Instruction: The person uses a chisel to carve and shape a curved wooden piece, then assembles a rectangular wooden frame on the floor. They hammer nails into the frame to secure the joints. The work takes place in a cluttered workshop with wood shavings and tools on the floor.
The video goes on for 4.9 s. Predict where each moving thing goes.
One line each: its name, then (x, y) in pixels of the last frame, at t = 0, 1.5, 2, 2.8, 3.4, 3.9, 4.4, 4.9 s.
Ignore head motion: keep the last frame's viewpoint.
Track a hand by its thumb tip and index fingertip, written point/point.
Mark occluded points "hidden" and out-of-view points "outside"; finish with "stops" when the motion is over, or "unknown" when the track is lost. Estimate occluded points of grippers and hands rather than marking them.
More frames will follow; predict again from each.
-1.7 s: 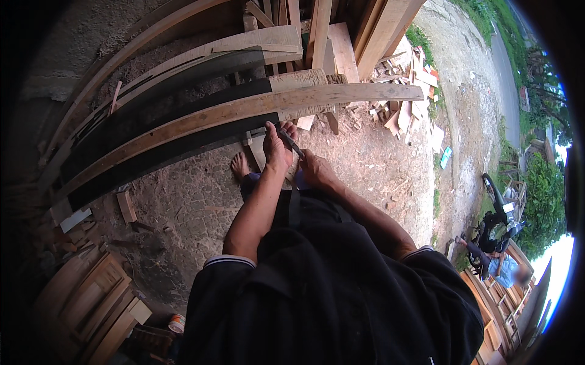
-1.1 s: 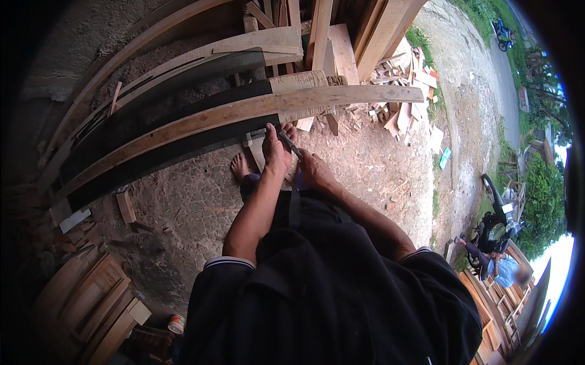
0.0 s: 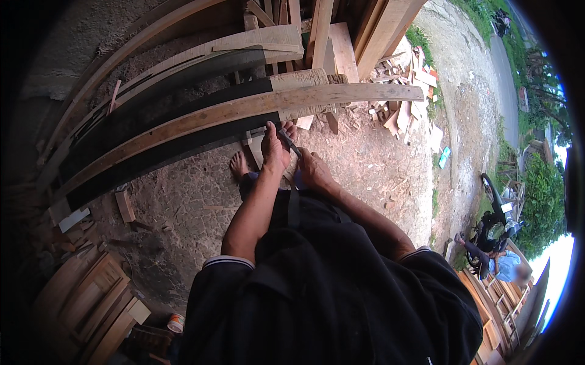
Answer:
metal chisel: (293, 147) (300, 139) stops
right hand: (302, 162)/(302, 155) (312, 148)/(308, 142) stops

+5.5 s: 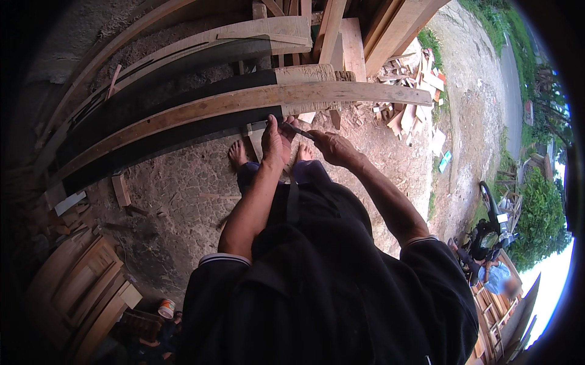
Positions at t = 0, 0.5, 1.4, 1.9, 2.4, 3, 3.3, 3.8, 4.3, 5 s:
metal chisel: (304, 133) (293, 143) (294, 143) (292, 144) (292, 145) (298, 145) (304, 136) stops
right hand: (316, 145)/(310, 134) (299, 156)/(301, 145) (300, 159)/(301, 149) (296, 162)/(297, 148) (294, 162)/(296, 148) (301, 160)/(302, 153) (313, 146)/(310, 135) (314, 144)/(310, 133) (315, 142)/(309, 132) (318, 140)/(310, 130)

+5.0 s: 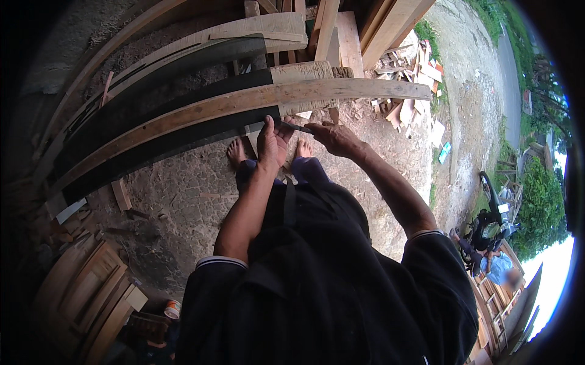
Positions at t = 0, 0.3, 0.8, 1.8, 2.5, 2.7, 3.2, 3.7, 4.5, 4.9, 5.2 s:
metal chisel: (303, 129) (303, 126) (300, 131) (301, 128) (301, 126) (310, 132) (342, 164) (342, 160) (330, 154) (265, 172) (198, 207)
left hand: (266, 117)/(282, 118) (265, 115)/(283, 116) (266, 115)/(279, 117) (266, 115)/(280, 116) (264, 115)/(280, 117) (270, 124)/(282, 127) (295, 85)/(307, 96) (349, 20)/outside (215, 160)/(192, 156) (182, 216)/(187, 211) (165, 231)/(172, 224)
right hand: (317, 136)/(308, 126) (316, 131)/(307, 123) (312, 140)/(307, 129) (314, 135)/(307, 125) (317, 134)/(308, 123) (323, 143)/(317, 131) (348, 177)/(345, 166) (347, 174)/(343, 164) (340, 165)/(335, 159) (273, 180)/(271, 172) (211, 211)/(204, 206)

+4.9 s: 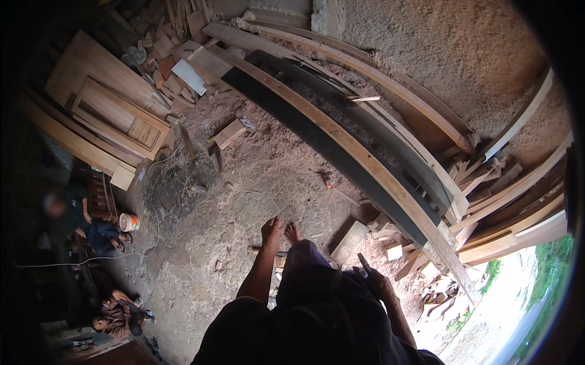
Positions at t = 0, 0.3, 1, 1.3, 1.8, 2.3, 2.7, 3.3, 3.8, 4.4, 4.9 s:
metal chisel: (366, 266) (317, 232) (286, 179) (275, 161) (259, 160) (258, 158) (262, 154) (256, 161) (230, 145) (213, 109) (215, 106)
left hand: (278, 217)/(280, 218) (250, 203)/(256, 207) (232, 114)/(242, 123) (234, 98)/(244, 109) (242, 90)/(244, 101) (239, 96)/(240, 101) (234, 97)/(236, 102) (230, 95)/(229, 100) (231, 102)/(232, 108) (239, 93)/(236, 105) (239, 93)/(237, 105)
right hand: (366, 276)/(367, 270) (324, 246)/(322, 237) (280, 174)/(282, 171) (277, 165)/(277, 162) (256, 167)/(259, 166) (252, 166)/(256, 166) (256, 161)/(260, 162) (250, 166)/(251, 170) (220, 144)/(222, 149) (204, 107)/(211, 110) (206, 104)/(212, 107)

